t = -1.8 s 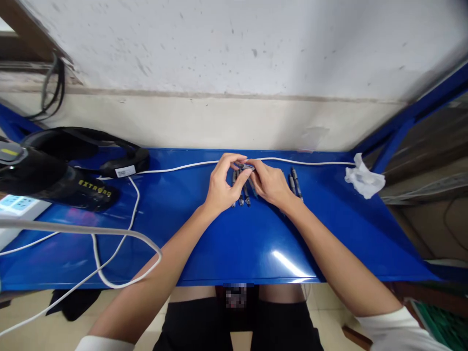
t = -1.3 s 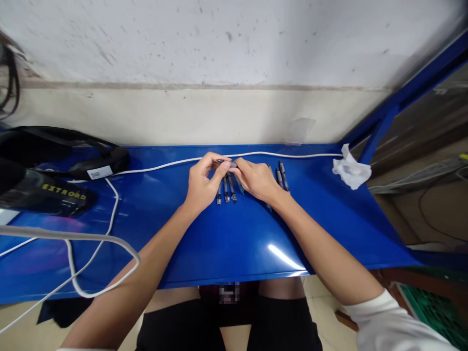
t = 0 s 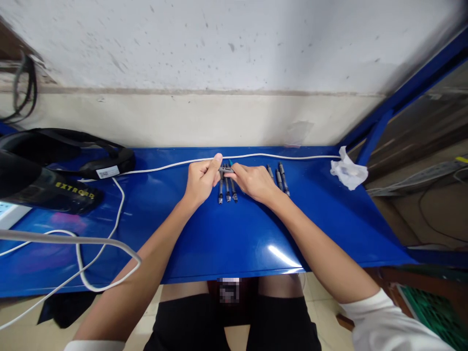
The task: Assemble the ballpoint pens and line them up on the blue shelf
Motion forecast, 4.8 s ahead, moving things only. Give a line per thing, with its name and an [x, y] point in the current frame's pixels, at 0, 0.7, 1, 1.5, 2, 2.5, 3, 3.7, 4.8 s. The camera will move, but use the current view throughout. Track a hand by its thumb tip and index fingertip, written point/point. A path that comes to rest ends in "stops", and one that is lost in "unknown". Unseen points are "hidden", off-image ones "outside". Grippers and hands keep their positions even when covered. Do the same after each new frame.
grey ballpoint pen: [225, 170] [227, 165] [229, 164] [227, 165] [228, 163] [228, 162] [228, 163] [223, 159] [220, 156]
left hand: [222, 157]/[215, 184] [228, 160]/[226, 168] [228, 159]/[223, 174] [234, 164]/[231, 165] [236, 166]/[234, 159] [233, 162]/[230, 162] [228, 156]/[222, 166] [217, 149]/[215, 160] [219, 149]/[217, 154]
right hand: [226, 176]/[235, 176] [229, 173]/[237, 173] [232, 171]/[238, 172] [230, 173]/[236, 174] [232, 170]/[236, 172] [232, 170]/[236, 170] [233, 169]/[234, 171] [233, 167]/[234, 164] [234, 166]/[237, 164]

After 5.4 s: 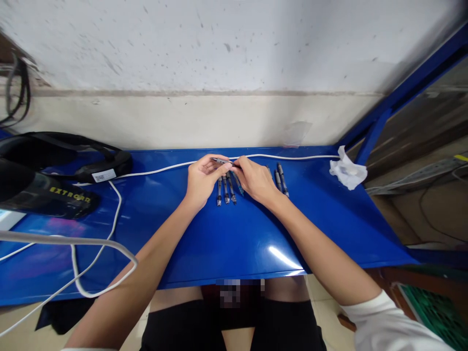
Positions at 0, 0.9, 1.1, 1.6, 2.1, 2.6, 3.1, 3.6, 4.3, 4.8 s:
grey ballpoint pen: [226, 162] [223, 160] [223, 160] [222, 159] [221, 160] [224, 161] [223, 162] [224, 161] [258, 165] [268, 167]
left hand: [232, 165]/[228, 161] [229, 163]/[224, 157] [229, 163]/[224, 157] [230, 163]/[225, 158] [227, 161]/[223, 157] [230, 163]/[226, 159] [230, 164]/[228, 159] [224, 159]/[223, 157] [222, 171]/[219, 169] [221, 178]/[222, 170]
right hand: [232, 169]/[234, 169] [232, 168]/[233, 166] [232, 167]/[232, 164] [233, 167]/[233, 168] [233, 167]/[232, 168] [231, 168]/[231, 172] [233, 161]/[230, 178] [229, 165]/[231, 175] [267, 137]/[266, 155] [285, 143]/[282, 164]

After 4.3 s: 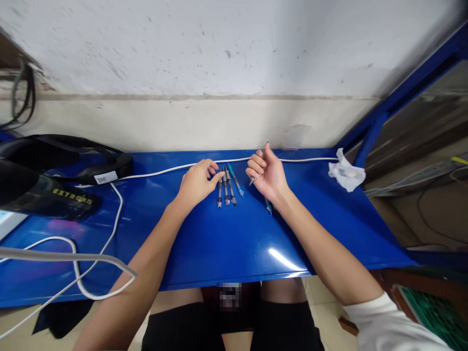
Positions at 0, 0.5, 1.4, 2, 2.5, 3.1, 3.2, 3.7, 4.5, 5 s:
grey ballpoint pen: [258, 168] [267, 170] [294, 186] [287, 190] stops
grey ballpoint pen: [219, 189] [219, 189] [222, 177] [218, 170] [228, 164] stops
left hand: [223, 173]/[219, 171] [221, 181]/[222, 172] [223, 169]/[226, 164] [212, 167]/[215, 159] [229, 167]/[228, 160] [217, 155]/[220, 154] [217, 155]/[218, 156] [222, 160]/[222, 153] [224, 161]/[222, 159] [222, 160]/[223, 153]
right hand: [266, 140]/[266, 157] [284, 146]/[281, 166] [286, 196]/[285, 182] [283, 201]/[284, 183] [232, 171]/[231, 183] [226, 172]/[225, 173] stops

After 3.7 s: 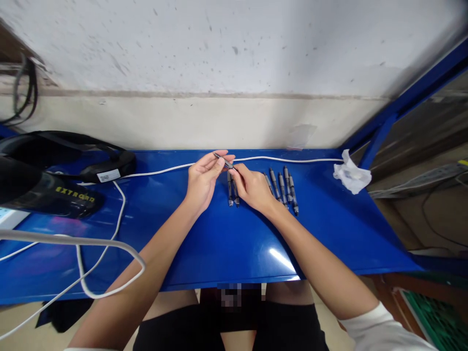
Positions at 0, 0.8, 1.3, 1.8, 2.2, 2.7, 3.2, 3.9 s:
grey ballpoint pen: [228, 164] [228, 166] [229, 164] [227, 166] [228, 165] [221, 161] [214, 159] [216, 159]
left hand: [227, 160]/[227, 153] [229, 161]/[226, 159] [227, 161]/[228, 152] [226, 159]/[221, 163] [226, 157]/[222, 160] [214, 150]/[213, 155] [205, 146]/[202, 151] [207, 147]/[206, 150]

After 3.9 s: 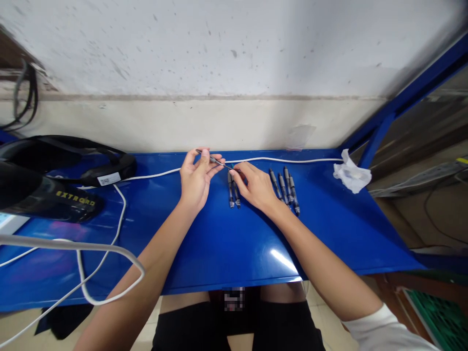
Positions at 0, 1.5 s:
grey ballpoint pen: [216, 161] [229, 165]
left hand: [208, 149]/[207, 152] [229, 163]/[229, 161]

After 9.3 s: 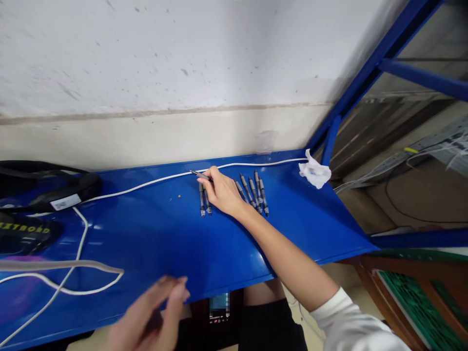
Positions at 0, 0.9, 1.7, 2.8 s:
grey ballpoint pen: [203, 176] [195, 183] [192, 174] [239, 177]
right hand: [199, 179]/[204, 180] [194, 188]/[197, 189] [197, 175]/[201, 175] [250, 154]/[249, 167]

